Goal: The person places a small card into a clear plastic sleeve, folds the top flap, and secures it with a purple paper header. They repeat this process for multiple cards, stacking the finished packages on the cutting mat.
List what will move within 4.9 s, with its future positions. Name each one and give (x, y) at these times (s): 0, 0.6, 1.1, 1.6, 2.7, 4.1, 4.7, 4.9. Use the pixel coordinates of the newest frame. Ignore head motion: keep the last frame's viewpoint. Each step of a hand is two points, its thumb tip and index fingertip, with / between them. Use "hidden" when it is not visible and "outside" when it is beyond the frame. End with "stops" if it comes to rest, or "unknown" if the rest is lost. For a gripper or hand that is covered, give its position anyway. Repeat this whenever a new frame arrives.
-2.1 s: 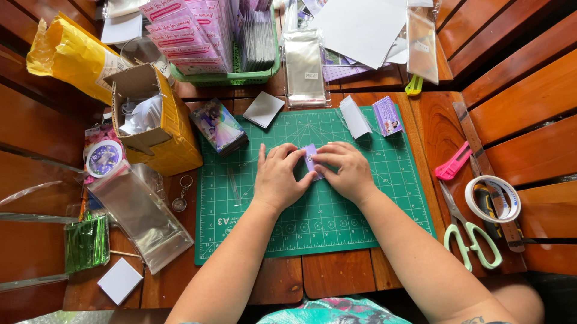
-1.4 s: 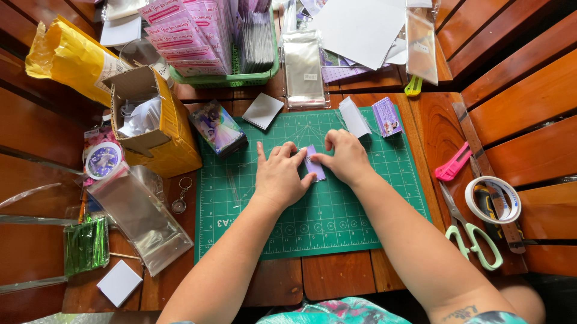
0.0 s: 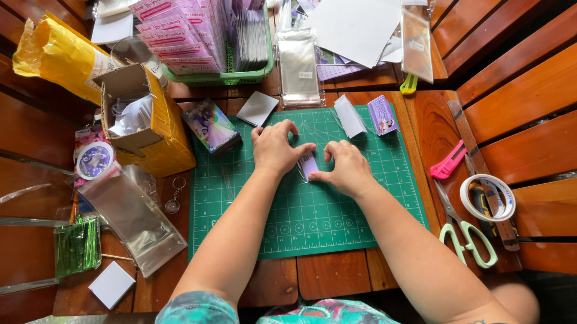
clear plastic sleeve with purple header: (307, 167) (309, 169) (308, 165) (308, 161) (289, 168) (251, 180) stops
left hand: (315, 148)/(294, 136) (314, 147)/(294, 136) (314, 146)/(293, 135) (311, 145)/(298, 131) (263, 158)/(269, 148) (312, 154)/(307, 151) (315, 162)/(308, 161) (318, 161)/(311, 159)
right hand: (310, 178)/(329, 163) (305, 163)/(324, 149) (310, 192)/(321, 155) (302, 174)/(313, 150) (313, 181)/(304, 145) (216, 152)/(213, 145) (208, 156)/(214, 138) (208, 152)/(219, 135)

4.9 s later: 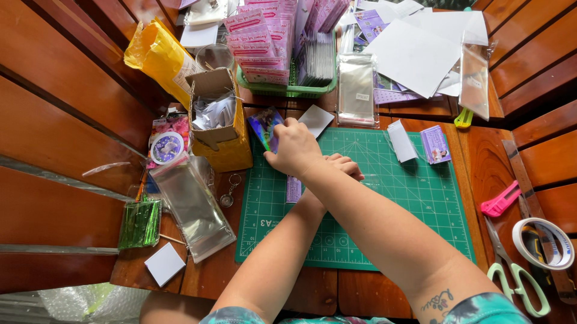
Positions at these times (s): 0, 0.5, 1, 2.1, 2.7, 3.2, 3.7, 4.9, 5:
clear plastic sleeve with purple header: (296, 189) (297, 185) (339, 187) (338, 186) (339, 190) (337, 197) (345, 198) (352, 194) (352, 195)
holographic picture card with black back: (266, 129) (273, 127) (373, 126) (387, 186) (378, 183) (368, 180) (357, 188) (352, 180) (352, 181)
left hand: (363, 178)/(356, 176) (357, 175)/(350, 176) (359, 169)/(358, 169) (362, 172)/(360, 167) (369, 176)/(367, 171) (360, 184)/(354, 178) (369, 179)/(360, 176) (361, 166)/(358, 164) (362, 165)/(358, 164)
right hand: (266, 155)/(279, 140) (272, 145)/(283, 127) (385, 126)/(392, 107) (403, 186)/(404, 169) (394, 178)/(395, 159) (389, 165)/(394, 155) (375, 170)/(376, 161) (359, 154)/(360, 151) (358, 160)/(361, 152)

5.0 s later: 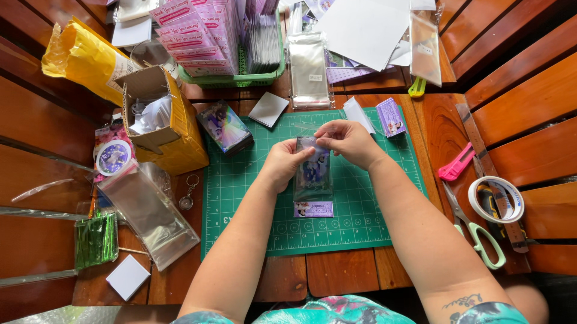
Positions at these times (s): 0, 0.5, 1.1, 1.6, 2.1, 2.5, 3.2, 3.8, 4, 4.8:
clear plastic sleeve with purple header: (313, 180) (313, 180) (313, 179) (313, 178) (314, 179) (314, 179) (317, 172) (317, 169) (315, 165) (313, 166)
left hand: (318, 149)/(316, 148) (316, 149)/(314, 148) (315, 148)/(315, 140) (312, 148)/(315, 140) (315, 149)/(316, 141) (314, 148)/(315, 141) (316, 193)/(324, 189) (307, 170)/(297, 155) (308, 169)/(298, 154) (309, 142)/(310, 135)
right hand: (315, 143)/(317, 136) (313, 145)/(315, 138) (316, 146)/(316, 140) (317, 145)/(318, 142) (314, 146)/(313, 143) (313, 145)/(312, 142) (336, 188)/(333, 194) (355, 170)/(343, 172) (330, 175)/(333, 168) (326, 170)/(327, 160)

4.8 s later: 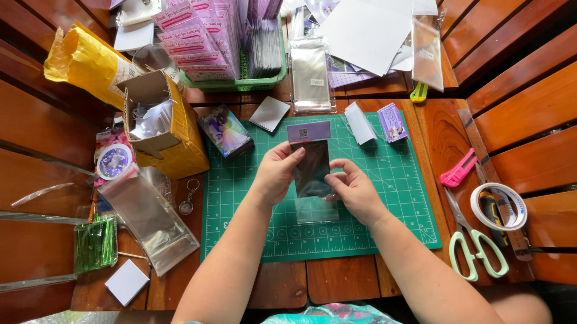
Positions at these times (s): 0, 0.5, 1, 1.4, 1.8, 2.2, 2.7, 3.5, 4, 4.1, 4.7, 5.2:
left hand: (309, 148)/(311, 141) (311, 153)/(307, 146) (311, 155)/(308, 147) (314, 156)/(310, 148) (314, 153)/(311, 146) (314, 155)/(311, 147) (312, 150)/(308, 141) (307, 150)/(312, 148) (314, 172)/(311, 146) (316, 185)/(312, 144) (311, 204)/(310, 148) (310, 204)/(309, 148)
right hand: (326, 176)/(327, 166) (316, 197)/(324, 165) (314, 195)/(324, 165) (319, 185)/(321, 169) (320, 187)/(322, 166) (319, 187)/(320, 168) (327, 181)/(327, 167) (325, 195)/(322, 183) (320, 226)/(317, 211) (318, 223)/(316, 211) (317, 220)/(317, 221) (316, 218)/(318, 218)

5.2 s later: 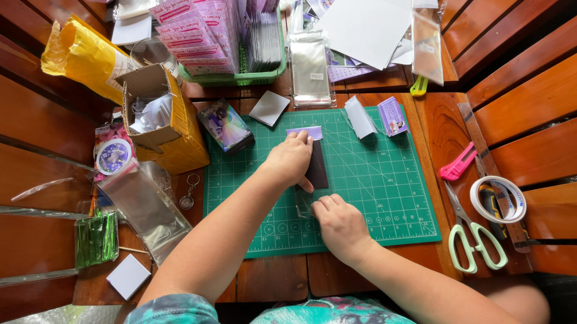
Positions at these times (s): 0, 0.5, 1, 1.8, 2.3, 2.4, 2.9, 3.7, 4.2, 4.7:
clear plastic sleeve with purple header: (312, 171) (311, 172) (311, 171) (312, 171) (311, 173) (311, 173) (309, 166) (308, 161) stops
thin clear adhesive backing strip: (307, 214) (310, 244) (357, 119) hidden hidden hidden hidden hidden hidden hidden
left hand: (309, 197)/(308, 142) (307, 197)/(306, 148) (309, 197)/(307, 141) (309, 196)/(307, 140) (310, 196)/(308, 140) (310, 196)/(308, 142) (303, 194)/(303, 169) (288, 199)/(303, 168) (310, 189)/(300, 169) (308, 180)/(300, 170)
right hand: (315, 212)/(317, 211) (319, 241)/(321, 244) (356, 119)/(357, 118) (374, 136)/(372, 121) (332, 206)/(323, 208) (330, 204)/(322, 205) (325, 190)/(324, 189) (324, 182)/(325, 181) stops

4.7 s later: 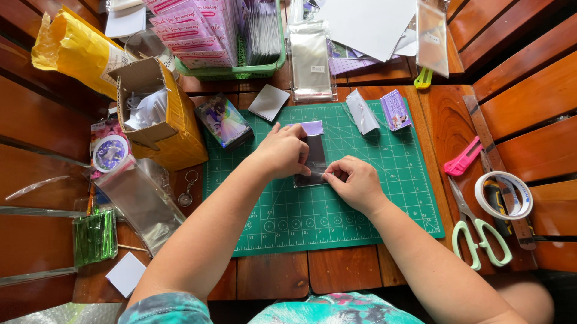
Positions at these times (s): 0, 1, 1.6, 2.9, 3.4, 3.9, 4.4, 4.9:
left hand: (310, 176)/(301, 166) (311, 175)/(301, 165) (311, 176)/(302, 163) (310, 177)/(306, 148) (302, 179)/(304, 148) (306, 185)/(325, 153) (307, 177)/(283, 153) (318, 199)/(294, 163)
right hand: (325, 176)/(328, 174) (327, 176)/(329, 175) (331, 175)/(331, 158) (311, 195)/(312, 174) (316, 185)/(316, 166) (317, 183)/(317, 170) (323, 183)/(315, 168) (329, 180)/(324, 166)

